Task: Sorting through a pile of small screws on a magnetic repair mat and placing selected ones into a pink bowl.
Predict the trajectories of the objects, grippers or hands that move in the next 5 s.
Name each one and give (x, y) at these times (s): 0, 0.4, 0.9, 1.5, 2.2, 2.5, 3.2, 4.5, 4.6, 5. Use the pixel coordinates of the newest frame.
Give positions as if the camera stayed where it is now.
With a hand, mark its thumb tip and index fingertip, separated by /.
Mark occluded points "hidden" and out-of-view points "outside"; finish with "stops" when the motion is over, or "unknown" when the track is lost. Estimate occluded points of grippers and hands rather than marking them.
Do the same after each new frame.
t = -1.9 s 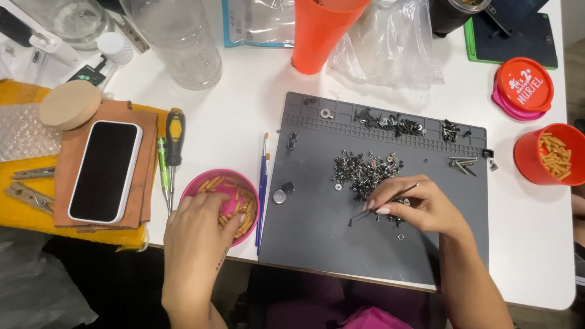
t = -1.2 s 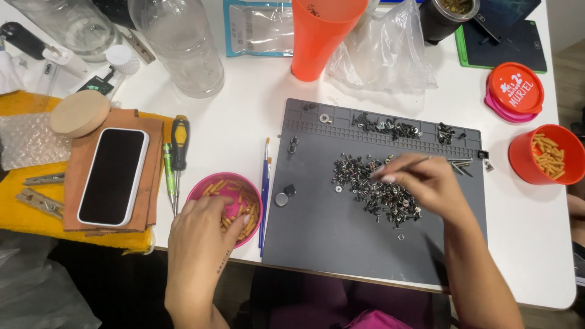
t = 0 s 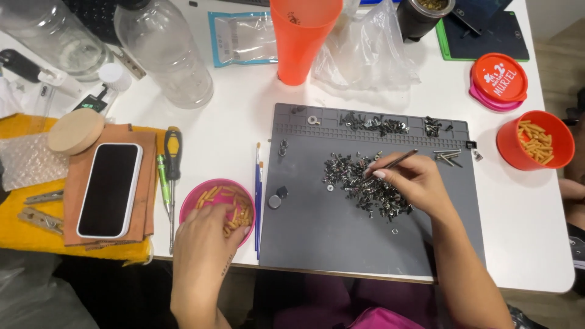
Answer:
black tweezers: (391, 164) (392, 170) (390, 167) (499, 113) (488, 123) (395, 155) (378, 162) (429, 141) (413, 152) (397, 173)
left hand: (247, 227)/(228, 211) (247, 227)/(228, 211) (245, 226)/(228, 211) (240, 227)/(223, 211) (245, 227)/(227, 210) (245, 226)/(230, 214) (242, 231)/(225, 219) (231, 235)/(230, 226) (230, 235)/(229, 226) (241, 230)/(231, 225)
right hand: (377, 173)/(373, 171) (377, 177)/(373, 177) (376, 173)/(372, 174) (489, 105)/(485, 113) (482, 115)/(477, 123) (380, 157)/(378, 155) (367, 165)/(363, 166) (420, 140)/(419, 138) (400, 158)/(396, 156) (383, 187)/(381, 186)

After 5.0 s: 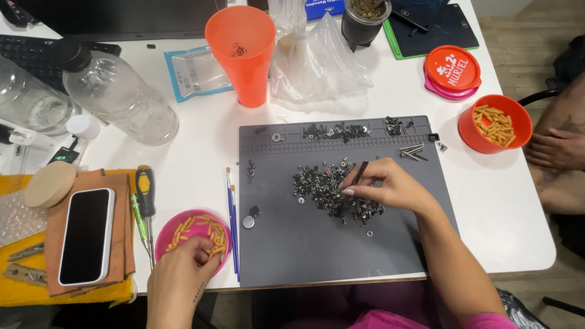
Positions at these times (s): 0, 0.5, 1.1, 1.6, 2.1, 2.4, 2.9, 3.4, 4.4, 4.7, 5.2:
black tweezers: (356, 178) (355, 182) (399, 141) (447, 116) (422, 120) (370, 157) (345, 184) (341, 183) (444, 116) (375, 152) (339, 185)
small black screw: hidden hidden (360, 170) (382, 75) stops
right hand: (345, 194)/(344, 193) (346, 198)/(345, 196) (395, 144)/(391, 142) (440, 110)/(437, 116) (409, 117)/(408, 117) (360, 166)/(358, 162) (332, 194)/(328, 190) (332, 194)/(330, 193) (431, 114)/(436, 122) (362, 156)/(361, 154) (329, 191)/(327, 189)

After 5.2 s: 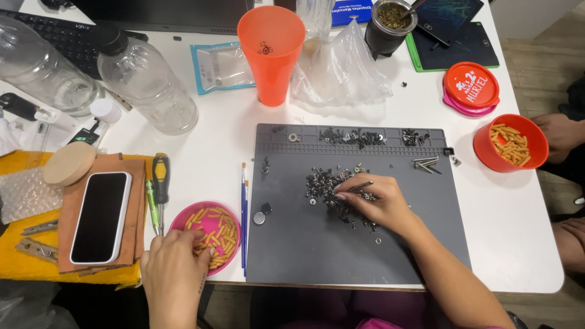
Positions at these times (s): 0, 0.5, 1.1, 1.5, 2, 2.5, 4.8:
black tweezers: (352, 190) (409, 138) (408, 141) (393, 159) (395, 169) (393, 171) (401, 164)
left hand: (210, 251)/(199, 235) (211, 248)/(199, 231) (214, 247)/(209, 238) (218, 242)/(213, 238) (218, 243)/(211, 239) (217, 240)/(209, 234) (309, 316)/outside
right hand: (341, 195)/(339, 193) (396, 136)/(394, 135) (395, 140)/(394, 138) (382, 165)/(380, 162) (383, 177)/(382, 175) (381, 179)/(380, 179) (393, 169)/(392, 165)

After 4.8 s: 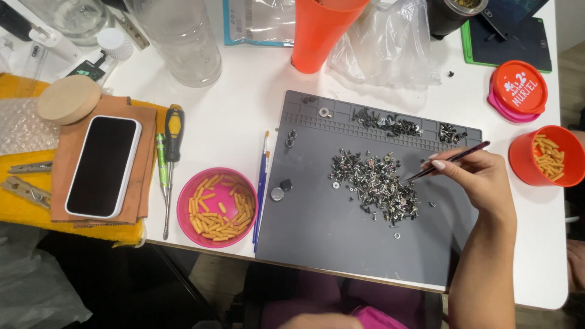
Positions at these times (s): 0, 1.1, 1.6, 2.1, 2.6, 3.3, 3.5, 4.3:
black tweezers: (445, 162) (446, 176) (476, 138) (471, 136) (463, 156) (457, 172) (471, 162) (510, 140)
left hand: (376, 324)/outside (219, 208)/(207, 197) (233, 216)/(218, 197) (235, 212)/(216, 191) (234, 209)/(216, 189) (233, 208)/(214, 191) (232, 209)/(211, 191) (235, 213)/(213, 189)
right hand: (435, 166)/(433, 161) (425, 190)/(429, 187) (456, 132)/(464, 139) (459, 128)/(460, 133) (452, 161)/(447, 156) (449, 177)/(442, 174) (465, 166)/(464, 161) (501, 137)/(502, 133)

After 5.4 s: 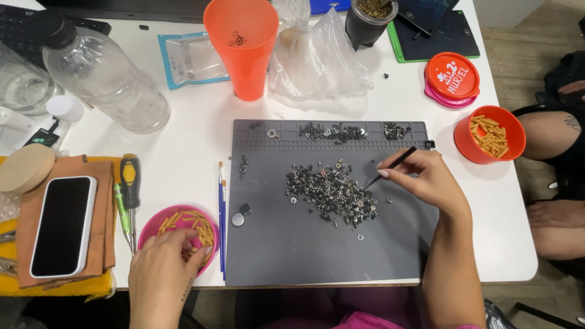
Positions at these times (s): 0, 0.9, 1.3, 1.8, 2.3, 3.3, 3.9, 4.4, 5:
black tweezers: (391, 167) (440, 127) (393, 150) (378, 155) (375, 152) (302, 117) (298, 113) (303, 107) (309, 103)
small brass nut: hidden (340, 164) (340, 164) (340, 164) (340, 163) (278, 135) stops
right hand: (382, 173)/(382, 170) (434, 124)/(433, 123) (385, 154)/(386, 149) (370, 160)/(367, 155) (367, 155)/(363, 155) (297, 118)/(295, 116) (290, 113)/(290, 112) (292, 109)/(292, 105) (302, 103)/(304, 100)

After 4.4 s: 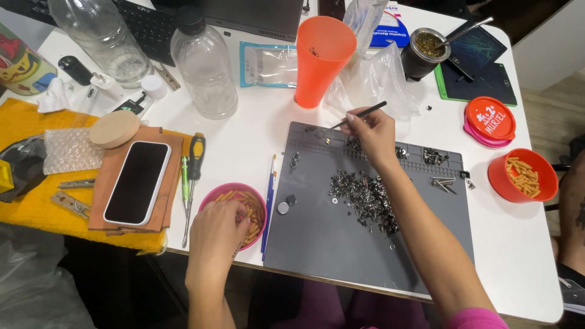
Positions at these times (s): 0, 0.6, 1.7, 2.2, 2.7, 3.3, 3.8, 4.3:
black tweezers: (358, 116) (363, 114) (389, 163) (417, 158) (411, 165) (401, 177) (380, 178) (369, 185)
left hand: (247, 221)/(243, 217) (248, 221)/(242, 219) (253, 222)/(245, 215) (252, 222)/(245, 216) (253, 221)/(245, 215) (252, 219)/(247, 220) (248, 218)/(236, 192) (255, 216)/(245, 196)
right hand: (349, 116)/(348, 114) (357, 114)/(358, 111) (381, 165)/(382, 161) (411, 160)/(409, 155) (406, 169)/(405, 164) (390, 190)/(389, 184) (367, 185)/(368, 181) (356, 190)/(360, 186)

